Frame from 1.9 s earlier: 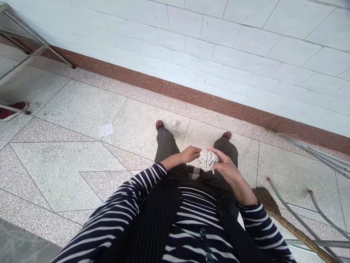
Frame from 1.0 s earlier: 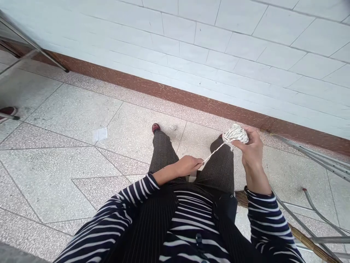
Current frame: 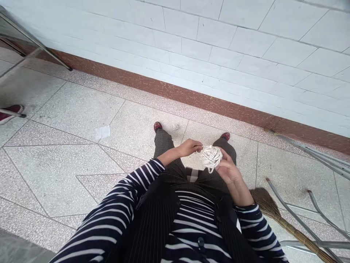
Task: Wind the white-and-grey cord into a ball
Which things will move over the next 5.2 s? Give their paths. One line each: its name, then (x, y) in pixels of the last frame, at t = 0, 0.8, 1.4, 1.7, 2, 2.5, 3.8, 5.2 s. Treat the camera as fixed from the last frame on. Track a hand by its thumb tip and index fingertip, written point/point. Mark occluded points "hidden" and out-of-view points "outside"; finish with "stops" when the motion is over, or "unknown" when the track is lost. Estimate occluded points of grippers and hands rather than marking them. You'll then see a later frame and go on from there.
white-and-grey cord ball with loose strand: (211, 157) (247, 146) (290, 146) (320, 147) (280, 145) (288, 130) (238, 133) (241, 131)
left hand: (203, 148)/(201, 153) (194, 149)/(193, 149) (188, 137)/(190, 137) (181, 134)/(180, 139) (193, 134)/(198, 128) (199, 145)/(197, 151) (222, 140)/(223, 146) (202, 163)/(200, 170)
right hand: (215, 162)/(214, 150) (253, 151)/(250, 135) (301, 157)/(302, 136) (332, 158)/(337, 140) (287, 157)/(293, 134) (296, 140)/(304, 124) (239, 139)/(242, 127) (237, 135)/(249, 123)

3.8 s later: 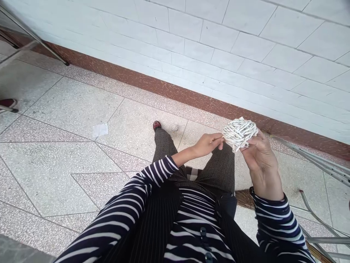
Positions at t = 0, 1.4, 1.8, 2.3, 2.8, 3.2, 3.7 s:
white-and-grey cord ball with loose strand: (240, 133) (242, 131) (211, 149) (208, 159) (229, 155) (259, 150) (296, 152)
left hand: (224, 139)/(225, 146) (203, 162)/(201, 169) (206, 146)/(207, 148) (204, 152)/(206, 155) (204, 157)/(203, 162) (197, 148)/(198, 149) (193, 142)/(198, 144)
right hand: (241, 138)/(245, 127) (238, 135)/(249, 124) (209, 154)/(210, 142) (211, 164)/(211, 149) (231, 160)/(233, 145) (263, 156)/(265, 144) (305, 164)/(316, 150)

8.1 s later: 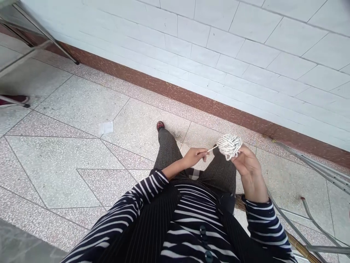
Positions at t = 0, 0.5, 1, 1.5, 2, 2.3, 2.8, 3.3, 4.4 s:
white-and-grey cord ball with loose strand: (230, 145) (234, 154) (219, 159) (216, 161) (214, 161) (213, 158) (249, 130) (239, 132) (242, 132)
left hand: (208, 154)/(209, 157) (194, 142)/(194, 146) (215, 149)/(215, 152) (206, 135)/(205, 140) (201, 138)/(198, 144) (195, 129)/(198, 133) (188, 143)/(189, 149) (214, 137)/(217, 127) (208, 136)/(211, 140)
right hand: (236, 147)/(237, 140) (242, 158)/(237, 145) (225, 164)/(223, 146) (218, 167)/(211, 153) (219, 162)/(212, 150) (215, 157)/(210, 149) (249, 134)/(257, 125) (244, 135)/(245, 121) (250, 135)/(249, 124)

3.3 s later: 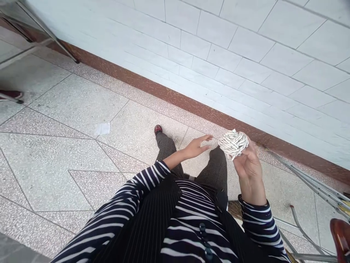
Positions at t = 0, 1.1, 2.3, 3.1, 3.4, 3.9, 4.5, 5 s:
white-and-grey cord ball with loose strand: (234, 143) (237, 144) (234, 137) (265, 128) (248, 123) (204, 154) (249, 147) (320, 167)
left hand: (211, 147)/(214, 137) (205, 144)/(208, 149) (224, 139)/(224, 145) (203, 145)/(203, 150) (204, 153)/(203, 159) (202, 143)/(201, 147) (197, 142)/(195, 145) (196, 133)/(192, 136)
right hand: (238, 148)/(240, 134) (243, 148)/(242, 137) (238, 143)/(241, 128) (274, 135)/(281, 122) (246, 127)/(260, 115) (205, 158)/(205, 146) (255, 155)/(257, 135) unknown

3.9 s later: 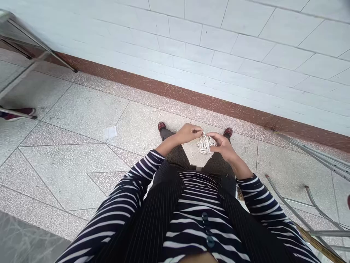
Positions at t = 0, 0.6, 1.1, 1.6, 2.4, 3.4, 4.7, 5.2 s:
white-and-grey cord ball with loose strand: (206, 145) (252, 132) (333, 143) (302, 144) (298, 153) (339, 153) (346, 151) outside
left hand: (203, 134)/(202, 138) (198, 133)/(196, 137) (197, 124)/(193, 128) (204, 119)/(200, 125) (209, 113)/(212, 117) (207, 116)/(210, 115) (207, 123)/(208, 127) (198, 131)/(201, 133)
right hand: (208, 149)/(206, 136) (256, 139)/(257, 118) unknown

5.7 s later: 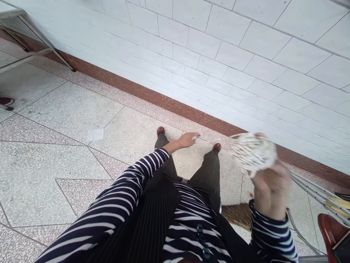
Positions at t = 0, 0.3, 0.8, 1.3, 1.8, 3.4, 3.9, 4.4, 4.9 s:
white-and-grey cord ball with loose strand: (253, 152) (219, 141) (271, 144) (276, 154) (228, 145) (267, 133) (269, 137) (253, 133) (230, 137)
left hand: (196, 139)/(201, 135) (210, 138)/(213, 138) (190, 143)/(189, 146) (188, 138)/(190, 139) (213, 142)/(213, 146) (184, 141)/(186, 142) (180, 137)/(182, 139) (197, 135)/(201, 132) (202, 146)/(201, 150)

